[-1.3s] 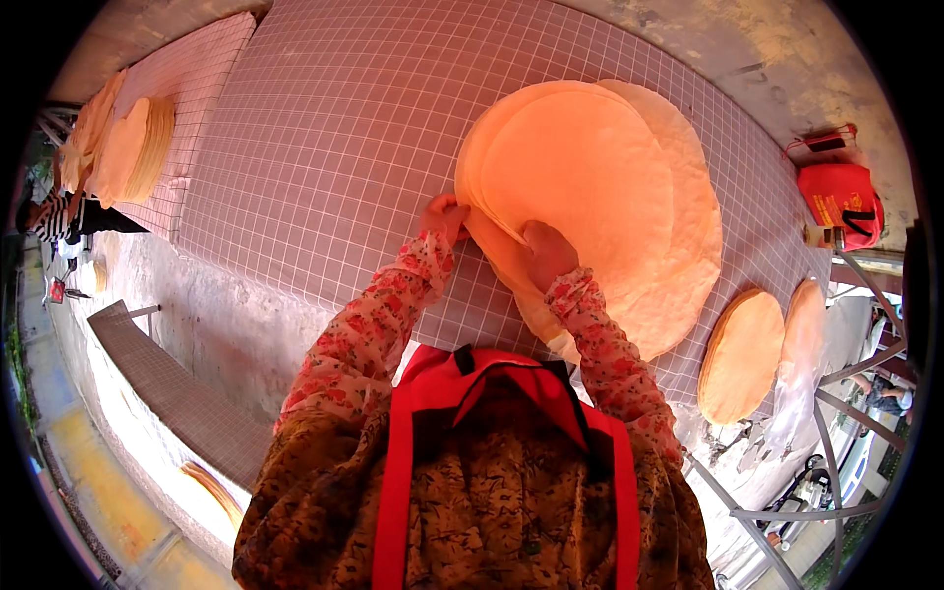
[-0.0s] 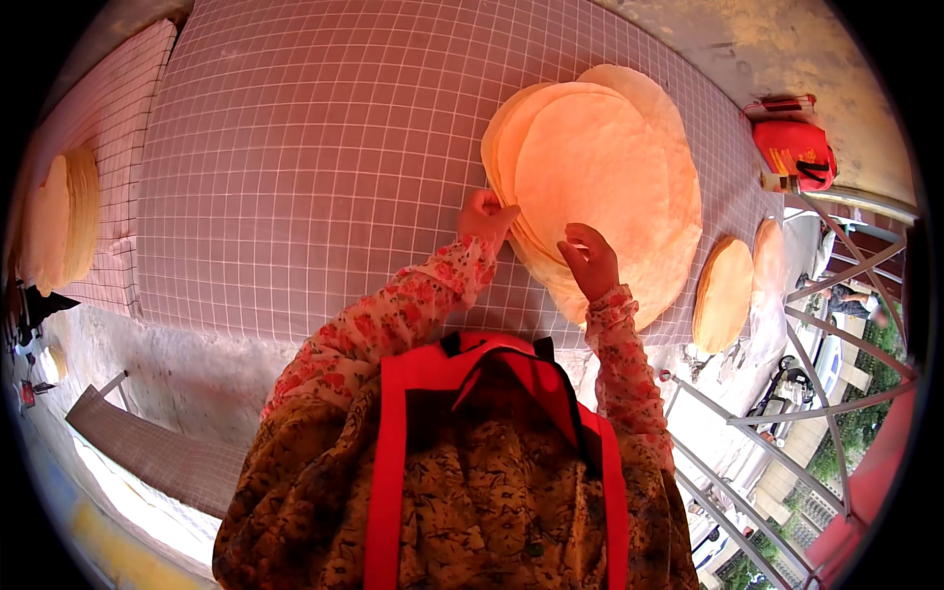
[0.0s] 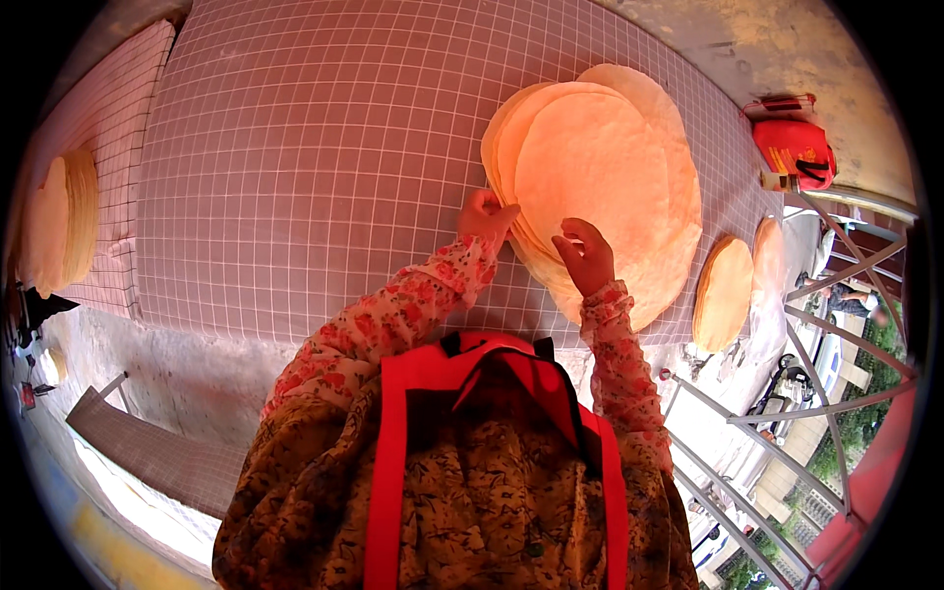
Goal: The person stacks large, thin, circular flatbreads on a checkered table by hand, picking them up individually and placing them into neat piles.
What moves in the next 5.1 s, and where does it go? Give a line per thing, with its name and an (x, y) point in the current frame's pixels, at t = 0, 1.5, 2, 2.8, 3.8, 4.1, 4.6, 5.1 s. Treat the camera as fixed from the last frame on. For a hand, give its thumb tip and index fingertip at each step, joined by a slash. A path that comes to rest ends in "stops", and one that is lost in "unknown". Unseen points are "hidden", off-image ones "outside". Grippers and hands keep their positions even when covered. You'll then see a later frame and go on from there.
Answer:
left hand: (515, 207)/(506, 198) (521, 203)/(527, 193) (521, 200)/(524, 191) (516, 198)/(525, 196) (517, 199)/(526, 198) (521, 201)/(527, 199) (522, 212)/(537, 203) (508, 202)/(520, 191)
right hand: (553, 244)/(563, 227) (530, 214)/(536, 210) (530, 212)/(535, 212) (529, 208)/(537, 206) (524, 211)/(532, 207) (530, 198)/(532, 195) (527, 217)/(535, 193) (543, 244)/(544, 219)

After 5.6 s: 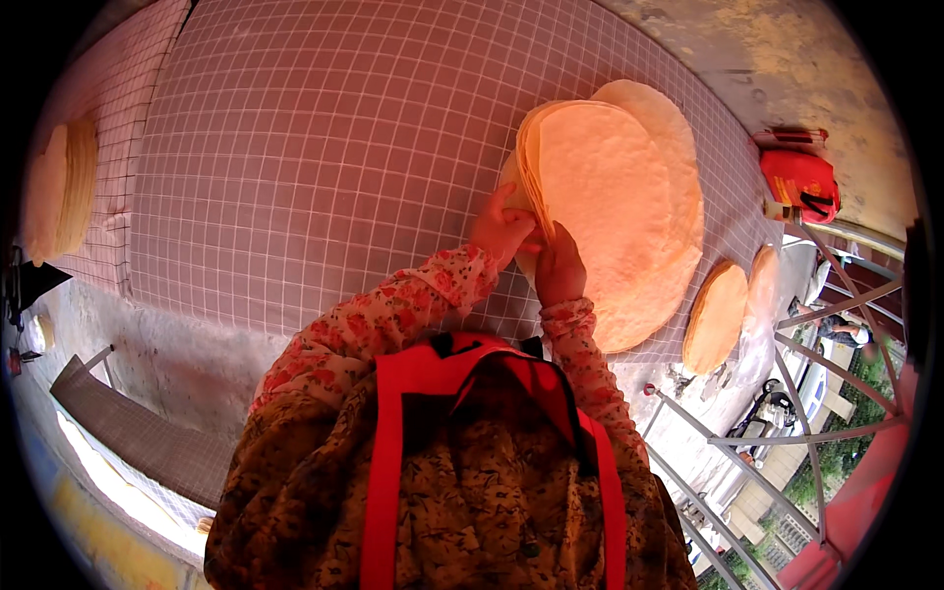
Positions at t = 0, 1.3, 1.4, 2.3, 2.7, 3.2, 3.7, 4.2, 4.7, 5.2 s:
stack of round flatbreads: (597, 190) (614, 202) (613, 200) (653, 203) (606, 193) (695, 185) (604, 192) (607, 192) (553, 14) (416, 125)
left hand: (527, 219)/(510, 188) (534, 210)/(536, 201) (535, 209)/(537, 200) (528, 217)/(534, 203) (542, 223)/(547, 211) (511, 214)/(501, 205) (531, 221)/(529, 217) (545, 226)/(542, 222) (374, 114)/(401, 113) (348, 178)/(345, 161)
right hand: (548, 245)/(554, 225) (558, 258)/(565, 237) (553, 257)/(567, 236) (675, 230)/(677, 208) (539, 241)/(553, 211) (710, 242)/(715, 216) (568, 246)/(568, 229) (588, 231)/(594, 212) (551, 130)/(530, 93) (419, 228)/(405, 206)

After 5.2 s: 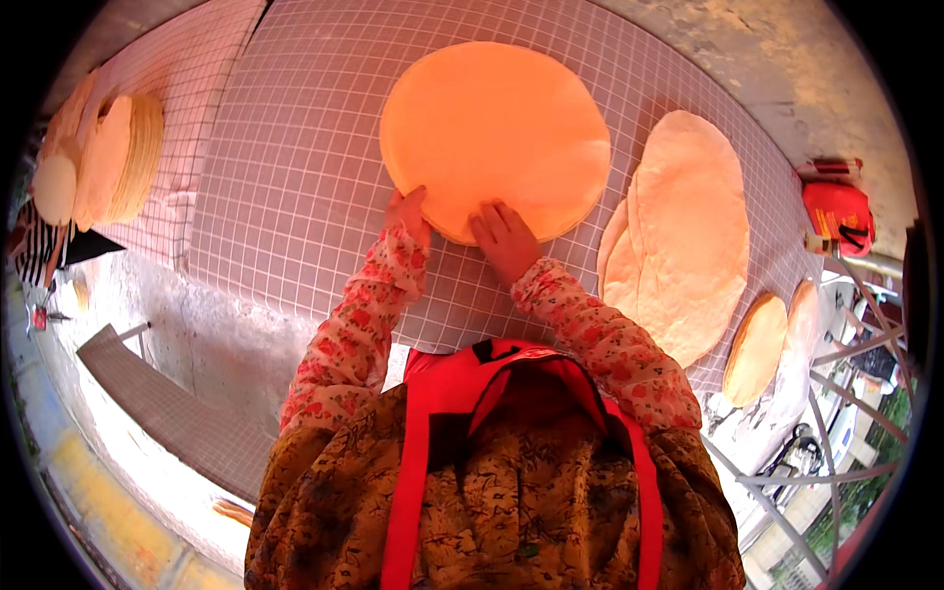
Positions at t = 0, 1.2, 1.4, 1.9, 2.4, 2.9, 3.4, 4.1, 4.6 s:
left hand: (426, 184)/(422, 168) (422, 163)/(435, 164) (424, 158)/(442, 160) (409, 151)/(433, 150) (410, 141)/(423, 134) (426, 137)/(436, 129) (440, 137)/(440, 125) (436, 141)/(439, 123) (440, 147)/(431, 124)
right hand: (490, 239)/(479, 216) (532, 205)/(545, 166) (469, 224)/(470, 180) (491, 203)/(472, 175) (466, 205)/(471, 167) (451, 152)/(460, 148) (450, 149)/(456, 146) (459, 152)/(463, 146) (449, 157)/(455, 147)

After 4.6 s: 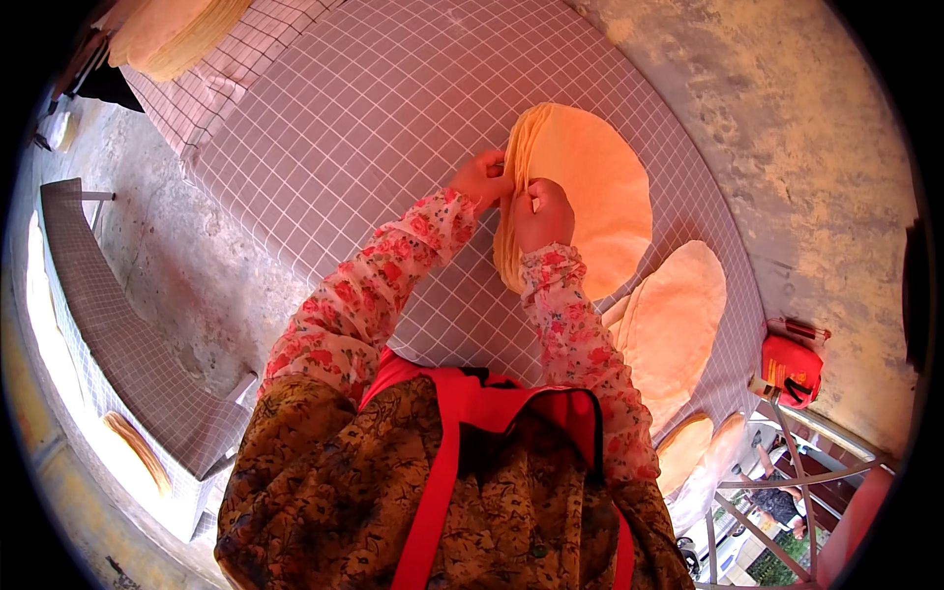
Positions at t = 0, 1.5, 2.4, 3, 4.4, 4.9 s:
stack of round flatbreads: (577, 199) (573, 198) (577, 203) (580, 203) (653, 160) (533, 192)
left hand: (513, 181)/(510, 156) (515, 186)/(499, 143) (510, 177)/(514, 166) (512, 185)/(520, 174) (530, 172)/(558, 167) (454, 198)/(454, 192)
right hand: (519, 196)/(527, 190) (529, 192)/(530, 179) (508, 210)/(526, 189) (514, 213)/(530, 190) (776, 190)/(764, 151) (591, 258)/(596, 244)

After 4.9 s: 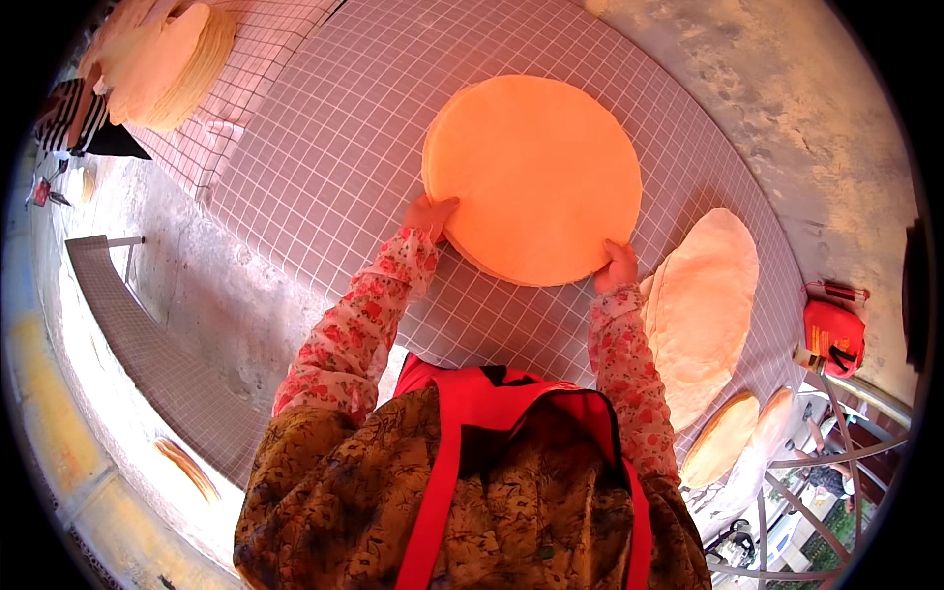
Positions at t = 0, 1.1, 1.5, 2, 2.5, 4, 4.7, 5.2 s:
small bunch of round flatbreads: hidden (716, 287) (716, 287) (711, 287) (717, 297) (879, 345) (707, 328) (717, 334)
left hand: (457, 198)/(457, 192) (412, 180)/(417, 171) (389, 170)/(380, 162) (619, 341)/(617, 332) (658, 326)/(651, 327) (657, 332)/(655, 333) (647, 339)/(643, 340) (655, 346)/(651, 345)
right hand: (608, 238)/(612, 223) (591, 242)/(605, 234) (680, 350)/(687, 343) (688, 352)/(690, 345) (690, 351)/(694, 345) (849, 332)/(853, 322) (675, 385)/(677, 381) (699, 368)/(703, 361)

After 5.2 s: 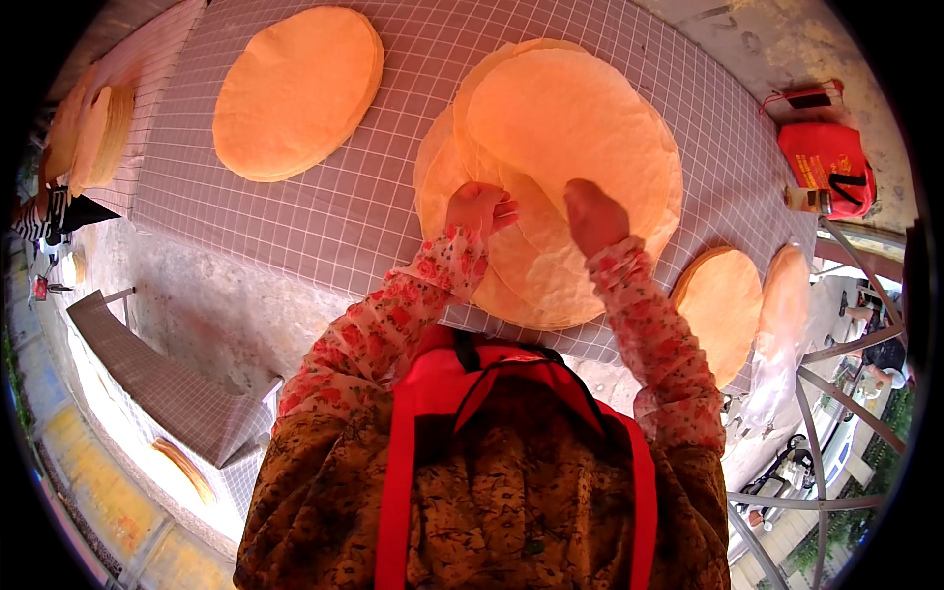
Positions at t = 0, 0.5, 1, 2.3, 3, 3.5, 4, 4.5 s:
small bunch of round flatbreads: (561, 130) (626, 122) (660, 130) (598, 155) (603, 157) (753, 155) (753, 161) (785, 251)
single thin round flatbread: hidden hidden hidden (525, 240) (531, 214) (650, 209) (665, 221) (619, 201)
left hand: (499, 188)/(500, 191) (525, 206)/(522, 211) (504, 203)/(502, 201) (501, 177)/(492, 175) (520, 193)/(532, 177) (504, 208)/(507, 203) (604, 239)/(620, 270) (538, 171)/(540, 136)
right hand: (576, 194)/(580, 183) (613, 205)/(609, 192) (720, 159)/(718, 147) (554, 219)/(556, 210) (547, 189)/(551, 180) (814, 161)/(802, 140) (822, 180)/(809, 159) (862, 283)/(849, 251)

